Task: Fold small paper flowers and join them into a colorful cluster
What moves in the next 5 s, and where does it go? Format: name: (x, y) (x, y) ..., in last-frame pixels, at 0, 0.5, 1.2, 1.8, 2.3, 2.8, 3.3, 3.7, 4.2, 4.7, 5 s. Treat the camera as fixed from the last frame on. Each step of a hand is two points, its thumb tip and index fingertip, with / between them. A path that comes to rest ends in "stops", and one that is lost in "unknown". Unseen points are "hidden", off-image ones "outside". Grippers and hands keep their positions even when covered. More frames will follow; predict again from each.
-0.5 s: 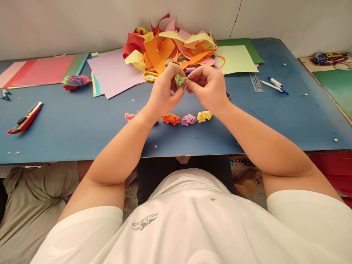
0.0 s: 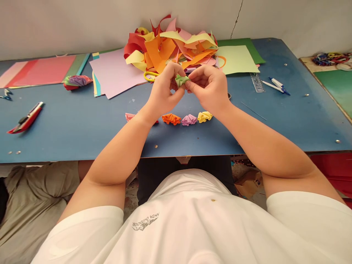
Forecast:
light green folded paper flower: (181, 80) (181, 77) (187, 80) (186, 85) (185, 87) (183, 83) (160, 98) (160, 99) (163, 95) (172, 89) (177, 91)
small green folded paper unit: hidden hidden hidden hidden hidden hidden hidden hidden hidden (167, 99) (174, 99)
left hand: (192, 84)/(183, 79) (190, 81)/(179, 79) (191, 76)/(182, 78) (186, 77)/(179, 80) (188, 80)/(185, 85) (185, 75)/(180, 82) (167, 79)/(164, 80) (162, 98)/(159, 97) (167, 101)/(164, 98) (178, 97)/(176, 90) (182, 97)/(179, 88)
right hand: (182, 84)/(183, 81) (187, 86)/(181, 75) (184, 76)/(184, 81) (185, 84)/(179, 83) (179, 84)/(184, 85) (175, 83)/(180, 81) (177, 87)/(179, 90) (180, 96)/(182, 98) (184, 74)/(195, 80) (185, 94)/(180, 90) (181, 95)/(178, 96)

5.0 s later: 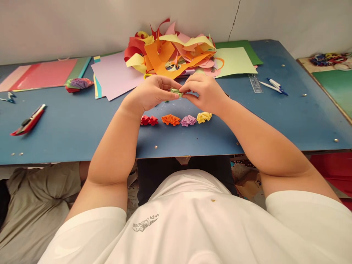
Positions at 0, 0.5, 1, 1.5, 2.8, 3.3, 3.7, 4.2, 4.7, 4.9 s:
light green folded paper flower: (177, 92) (180, 91) (179, 91) (179, 91) (184, 81) (185, 86) (183, 87) (180, 96) (184, 95) (185, 94)
small green folded paper unit: (173, 100) (186, 100) hidden hidden hidden hidden hidden hidden hidden hidden
left hand: (182, 98)/(179, 90) (179, 92)/(184, 89) (179, 91)/(182, 86) (181, 92)/(178, 89) (191, 89)/(186, 84) (191, 81)/(179, 84) (186, 84)/(176, 85) (186, 93)/(176, 90) (188, 94)/(178, 94) (186, 94)/(177, 94)
right hand: (181, 96)/(177, 97) (188, 99)/(188, 99) (182, 97)/(180, 99) (178, 95)/(177, 91) (184, 84)/(184, 83) (183, 84)/(182, 83) (184, 82)/(180, 85) (181, 93)/(177, 94) (173, 92)/(185, 88) (174, 91)/(184, 89)

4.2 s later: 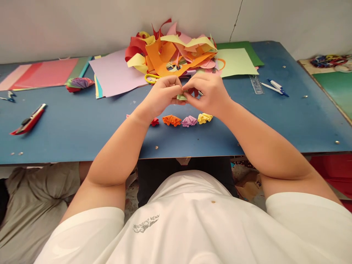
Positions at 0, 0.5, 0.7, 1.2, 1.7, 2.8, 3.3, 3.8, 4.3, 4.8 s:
light green folded paper flower: (181, 96) (186, 95) (186, 94) (186, 93) (186, 97) (189, 90) (187, 89) (184, 96) (185, 97) (186, 99)
left hand: (187, 93)/(178, 91) (189, 95)/(179, 94) (187, 95)/(178, 95) (181, 96)/(178, 96) (188, 100)/(182, 100) (193, 87)/(181, 89) (188, 87)/(178, 89) (192, 91)/(180, 93) (190, 93)/(181, 93) (187, 96)/(183, 93)
right hand: (182, 94)/(178, 94) (174, 93)/(186, 89) (175, 91)/(185, 89) (180, 89)/(184, 88) (179, 94)/(182, 93) (179, 82)/(187, 82) (180, 83)/(188, 85) (172, 95)/(185, 91) (180, 96)/(185, 99) (183, 98)/(181, 98)

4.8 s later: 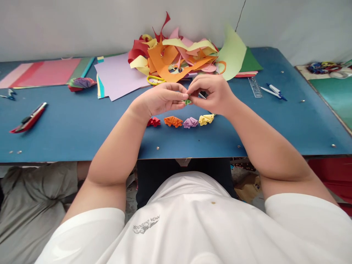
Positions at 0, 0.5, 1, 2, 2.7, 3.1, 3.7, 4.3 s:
light green folded paper flower: (188, 100) (188, 100) (186, 88) (188, 90) (187, 94) stops
left hand: (189, 97)/(185, 95) (190, 96)/(183, 97) (187, 81)/(182, 85) (191, 82)/(185, 86) (194, 90)/(182, 90) (193, 95)/(181, 93) (190, 92)/(181, 91) (189, 96)/(182, 96)
right hand: (185, 100)/(183, 100) (183, 97)/(183, 100) (179, 99)/(188, 93) (187, 91)/(182, 90) (182, 94)/(185, 88) (180, 101)/(191, 93) (184, 94)/(184, 94) (182, 96)/(186, 91)

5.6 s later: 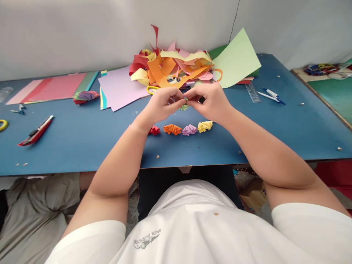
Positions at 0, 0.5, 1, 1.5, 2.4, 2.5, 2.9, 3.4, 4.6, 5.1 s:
light green folded paper flower: (184, 105) (186, 104) (185, 101) (186, 101) (184, 95) (184, 96) (185, 100) (182, 98) (180, 95) (181, 93)
left hand: (185, 105)/(180, 105) (194, 99)/(183, 101) (192, 95)/(181, 99) (190, 101)/(183, 101) (189, 99)/(185, 100) (188, 98)/(185, 99) (190, 98)/(185, 100) (185, 98)/(184, 93) (185, 102)/(179, 94) (187, 98)/(179, 94)
right hand: (185, 104)/(180, 102) (182, 99)/(185, 99) (183, 97)/(184, 102) (187, 101)/(181, 101) (182, 103)/(187, 100) (180, 102)/(186, 100) (179, 101)/(187, 99) (197, 96)/(197, 96) (215, 107)/(218, 102) (207, 105)/(215, 101)

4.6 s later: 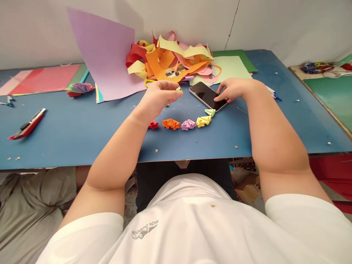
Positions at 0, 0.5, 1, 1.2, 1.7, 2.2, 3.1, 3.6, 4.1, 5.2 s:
light green folded paper flower: (179, 89) (180, 87) (180, 89) (176, 92) (162, 95) (169, 101) (175, 101) (175, 97) stops
small green folded paper unit: (167, 106) (167, 106) (167, 106) (167, 106) (167, 106) (172, 106) (181, 106) (179, 106) hidden hidden
smartphone: (208, 96) (208, 97) (203, 93) (203, 94) (202, 88) stops
left hand: (184, 96)/(178, 88) (185, 92)/(177, 88) (184, 95)/(178, 88) (181, 99)/(175, 91) (165, 107)/(163, 94) (166, 111)/(167, 101) (179, 111)/(178, 97) (179, 103)/(179, 97) (182, 100)/(175, 99) (182, 100)/(180, 100)
right hand: (213, 102)/(217, 98) (205, 101)/(213, 97) (198, 102)/(210, 83) (198, 85)/(211, 83) (185, 106)/(185, 106) (182, 117)/(182, 115) (183, 108)/(177, 107) (178, 109)/(178, 110) (177, 105)/(179, 108) (178, 102)/(179, 103)

